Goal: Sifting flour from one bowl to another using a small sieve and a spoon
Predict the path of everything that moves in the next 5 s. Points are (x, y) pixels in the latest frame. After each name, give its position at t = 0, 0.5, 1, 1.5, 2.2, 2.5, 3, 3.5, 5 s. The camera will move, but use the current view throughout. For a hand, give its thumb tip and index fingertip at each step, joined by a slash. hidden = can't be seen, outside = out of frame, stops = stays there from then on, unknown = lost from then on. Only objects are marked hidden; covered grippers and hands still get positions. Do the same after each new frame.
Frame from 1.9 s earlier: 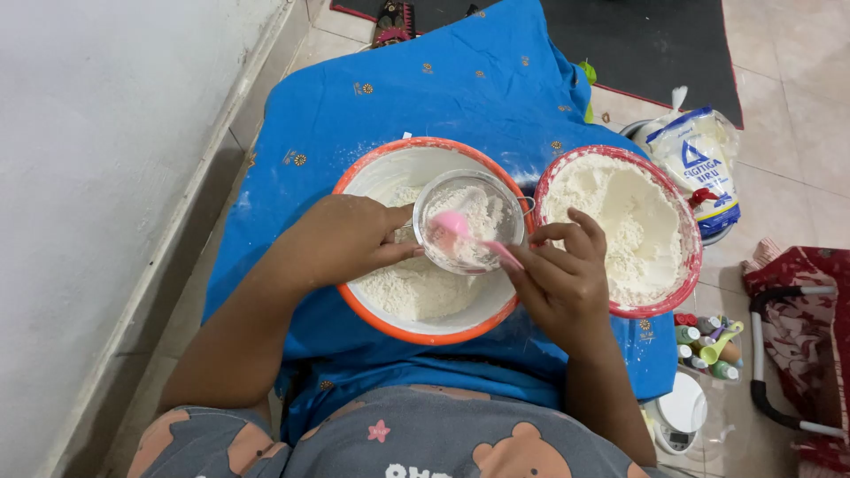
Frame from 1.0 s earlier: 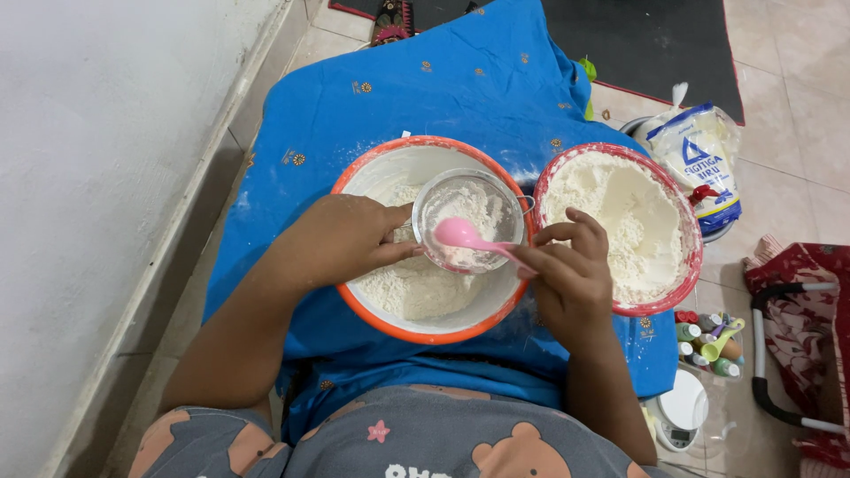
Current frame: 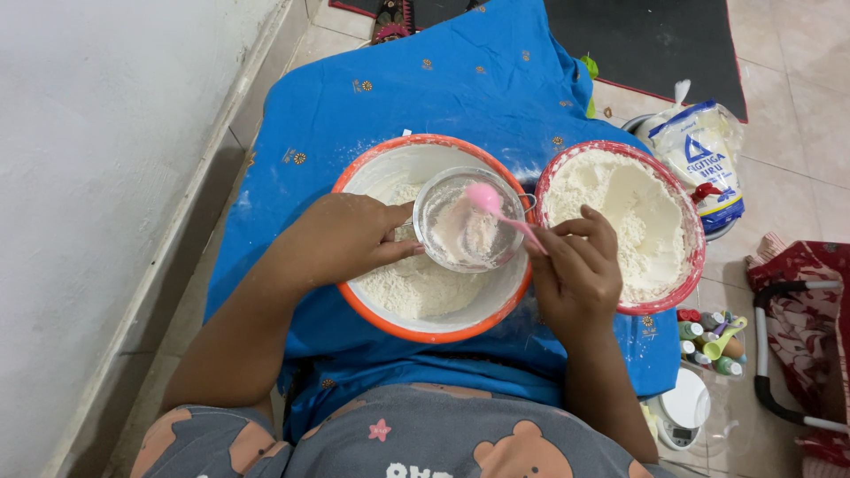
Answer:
pink plastic spoon: (502, 216) (476, 241) (501, 214) (504, 215) (468, 239) (502, 213) (515, 211) (518, 215) (491, 243)
right hand: (523, 241)/(530, 226) (508, 259)/(507, 250) (517, 240)/(521, 227) (527, 242)/(529, 229) (496, 256)/(497, 245) (524, 238)/(526, 223) (533, 235)/(539, 226) (539, 238)/(543, 227) (525, 248)/(523, 242)

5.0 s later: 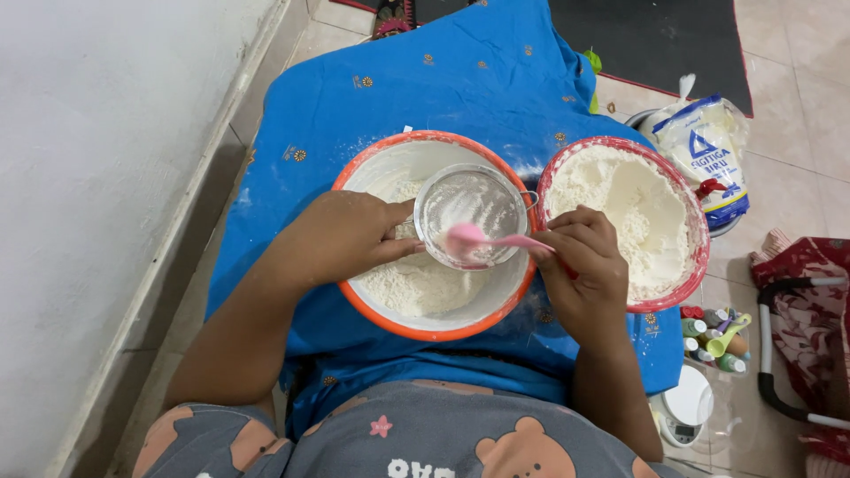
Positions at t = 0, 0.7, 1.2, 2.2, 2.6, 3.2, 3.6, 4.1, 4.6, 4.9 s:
pink plastic spoon: (491, 240) (503, 246) (507, 245) (471, 236) (486, 236) (509, 232) (501, 231) (513, 227) (502, 225) (494, 237)
right hand: (526, 245)/(523, 239) (548, 246)/(537, 243) (550, 253)/(540, 243) (498, 255)/(503, 246) (516, 249)/(517, 242) (548, 234)/(537, 232) (537, 238)/(531, 232) (549, 236)/(541, 228) (537, 236)/(534, 231) (531, 239)/(527, 241)

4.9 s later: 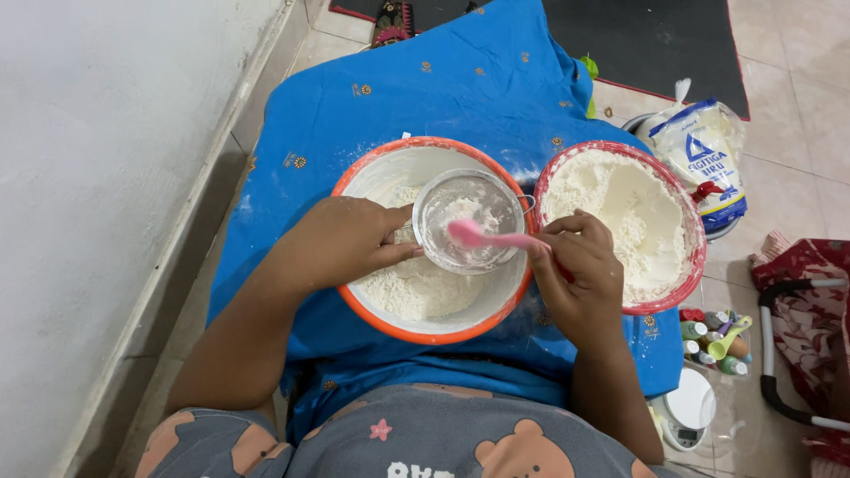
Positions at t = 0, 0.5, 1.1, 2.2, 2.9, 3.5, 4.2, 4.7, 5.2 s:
pink plastic spoon: (491, 239) (476, 248) (476, 233) (492, 215) (493, 223) (498, 214) (479, 255) (504, 234) (519, 240)
right hand: (528, 240)/(524, 242) (516, 256)/(508, 249) (505, 250)/(506, 239) (512, 241)/(516, 228) (514, 240)/(519, 235) (518, 240)/(522, 226) (513, 268)/(510, 258) (529, 251)/(535, 240) (558, 256)/(556, 248)

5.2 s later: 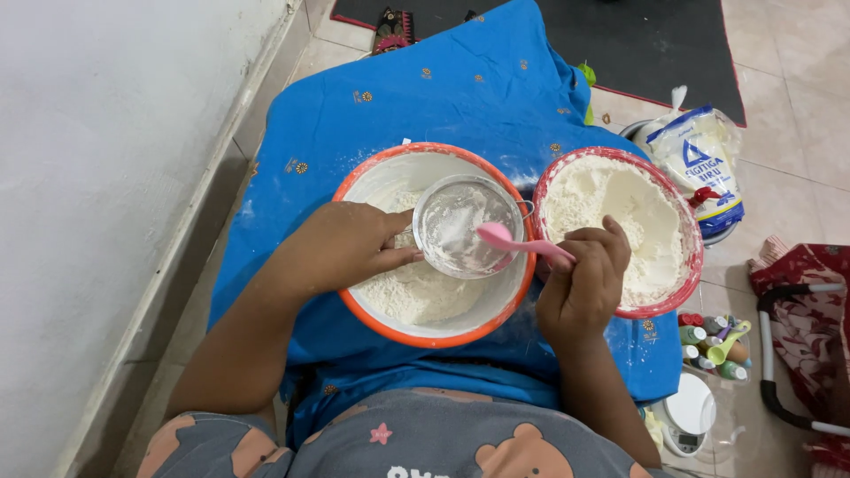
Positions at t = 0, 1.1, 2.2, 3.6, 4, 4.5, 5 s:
pink plastic spoon: (518, 244) (483, 263) (499, 255) (488, 235) (475, 249) (500, 244) (494, 238)
right hand: (556, 260)/(554, 252) (521, 273)/(516, 260) (538, 260)/(533, 255) (509, 253)/(520, 249) (500, 259)/(510, 255) (529, 245)/(534, 249) (515, 269)/(523, 250)

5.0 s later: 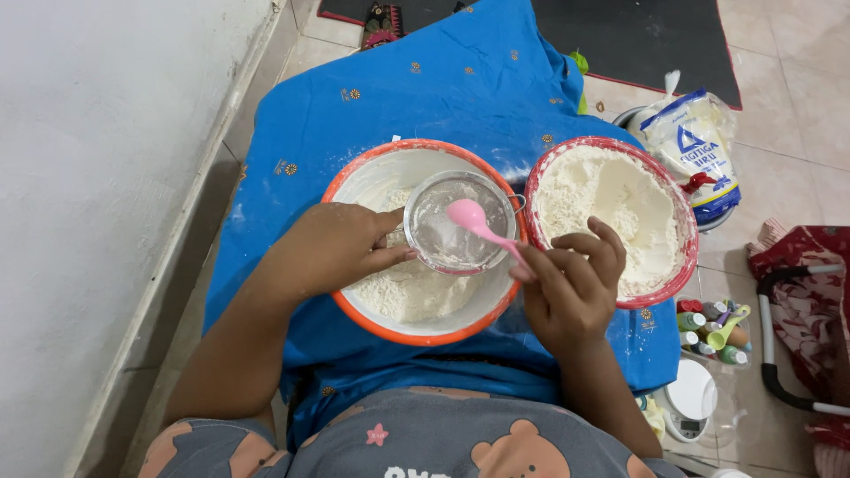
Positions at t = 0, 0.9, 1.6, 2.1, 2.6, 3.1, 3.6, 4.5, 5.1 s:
pink plastic spoon: (486, 232) (695, 235) (687, 211) (646, 211) (636, 221) (636, 225) (637, 226) (631, 231) (637, 219)
right hand: (509, 263)/(516, 243) (745, 242)/(730, 269) (703, 218)/(710, 224) (666, 225)/(674, 224) (658, 231)/(663, 227) (669, 225)/(664, 233) (679, 229)/(675, 231) (665, 232)/(658, 230) (693, 227)/(678, 220)

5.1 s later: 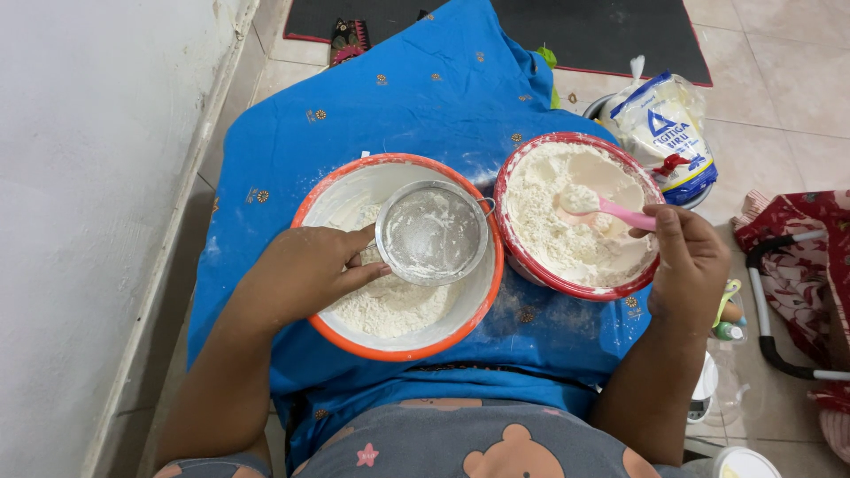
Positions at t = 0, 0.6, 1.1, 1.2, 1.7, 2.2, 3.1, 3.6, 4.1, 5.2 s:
pink plastic spoon: (611, 208) (642, 201) (548, 210) (523, 214) (451, 227) (456, 227) (456, 229) (454, 243) (465, 215) (453, 229)
right hand: (666, 211)/(652, 206) (695, 219)/(695, 207) (596, 226)/(591, 215) (550, 229)/(552, 228) (473, 255)/(469, 253) (481, 253)/(471, 250) (500, 238)/(494, 230) (492, 243)/(490, 228) (507, 226)/(504, 212) (485, 234)/(481, 222)

